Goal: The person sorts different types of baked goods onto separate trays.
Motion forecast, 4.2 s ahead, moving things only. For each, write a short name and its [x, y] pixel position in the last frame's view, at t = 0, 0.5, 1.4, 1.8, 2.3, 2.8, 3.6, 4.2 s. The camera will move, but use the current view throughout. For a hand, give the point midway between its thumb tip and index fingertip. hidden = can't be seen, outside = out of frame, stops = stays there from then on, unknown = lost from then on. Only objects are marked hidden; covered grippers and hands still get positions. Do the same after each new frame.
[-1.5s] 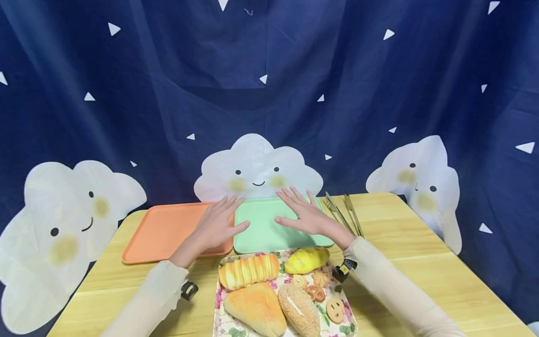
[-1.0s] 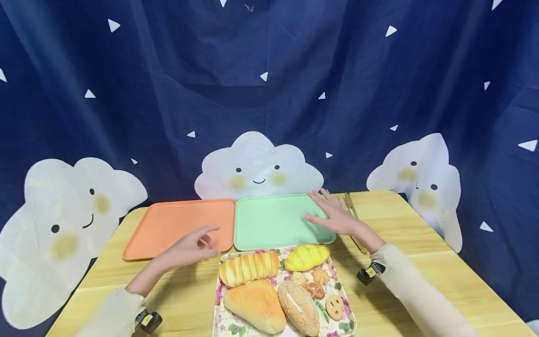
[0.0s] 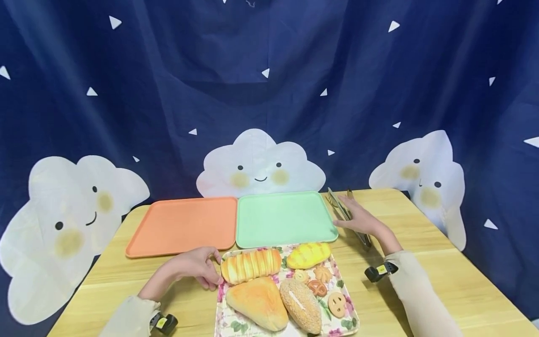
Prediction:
metal serving tongs: [347, 214] [345, 213] [343, 191] [311, 193] [288, 231] [281, 250] stops
right hand: [335, 209] [344, 209] [352, 204] [326, 207] [302, 230] [297, 247] stops

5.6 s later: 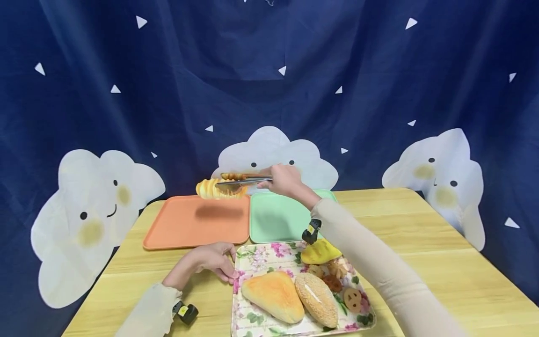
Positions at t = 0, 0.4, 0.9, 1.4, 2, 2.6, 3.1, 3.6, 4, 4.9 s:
metal serving tongs: [245, 180] [245, 187] [244, 193] [244, 192] [266, 187] [315, 207] [307, 243] [294, 257] [291, 255] [251, 187]
striped long bread roll: [221, 189] [226, 195] [225, 200] [232, 196] stops
triangular bread: [275, 295] [275, 295] [275, 295] [275, 295] [275, 295] [275, 295] [275, 295] [275, 295] [272, 294] [218, 209]
right hand: [256, 182] [254, 190] [252, 193] [253, 192] [277, 187] [325, 207] [320, 238] [309, 250] [306, 246] [266, 186]

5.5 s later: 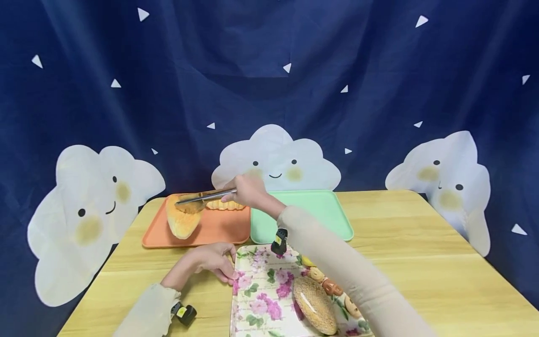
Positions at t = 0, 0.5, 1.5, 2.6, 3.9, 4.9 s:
metal serving tongs: [206, 198] [202, 203] [233, 187] [317, 189] [338, 228] [342, 237]
right hand: [219, 198] [217, 206] [240, 188] [328, 191] [353, 227] [362, 235]

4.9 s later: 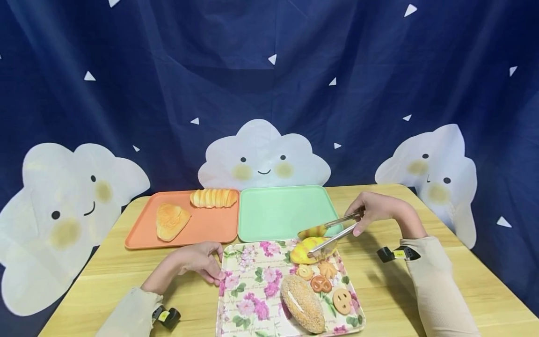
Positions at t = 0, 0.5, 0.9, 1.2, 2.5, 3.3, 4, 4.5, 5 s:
metal serving tongs: [330, 234] [328, 233] [325, 226] [318, 213] [297, 198] [244, 188] [218, 201] [211, 201] [213, 204]
yellow bread roll: [312, 250] [311, 249] [304, 242] [293, 228] [268, 207] [222, 197] [207, 212] [202, 212] [202, 212]
right hand: [350, 231] [346, 229] [341, 225] [334, 217] [312, 202] [256, 191] [235, 205] [229, 206] [229, 207]

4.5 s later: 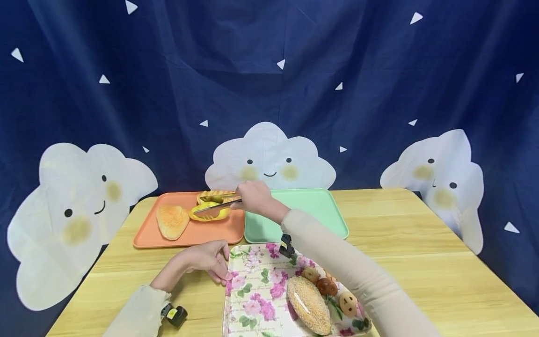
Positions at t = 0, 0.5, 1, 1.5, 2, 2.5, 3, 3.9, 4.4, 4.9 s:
metal serving tongs: [218, 202] [220, 204] [224, 200] [237, 195] [282, 199] [320, 235] [314, 245] [312, 241] [314, 260] [299, 232]
oval sesame bread: [308, 305] [308, 305] [308, 305] [308, 305] [308, 305] [308, 305] [305, 306] [310, 293] [310, 293] [282, 261]
right hand: [235, 207] [236, 208] [238, 204] [249, 197] [296, 199] [338, 229] [330, 235] [333, 235] [338, 247] [321, 229]

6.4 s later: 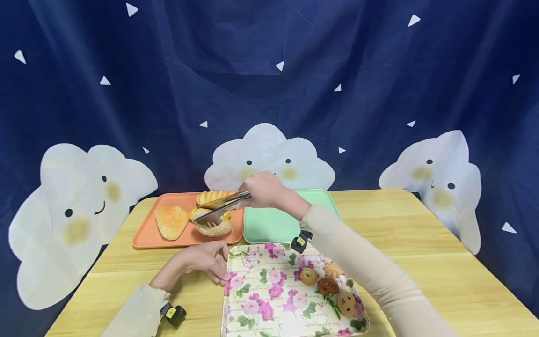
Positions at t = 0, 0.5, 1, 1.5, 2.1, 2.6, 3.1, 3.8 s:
metal serving tongs: [223, 205] [217, 210] [217, 211] [225, 212] [223, 208] [226, 204] [261, 193] [314, 218]
right hand: [237, 205] [233, 208] [235, 213] [240, 213] [237, 208] [240, 203] [272, 194] [329, 219]

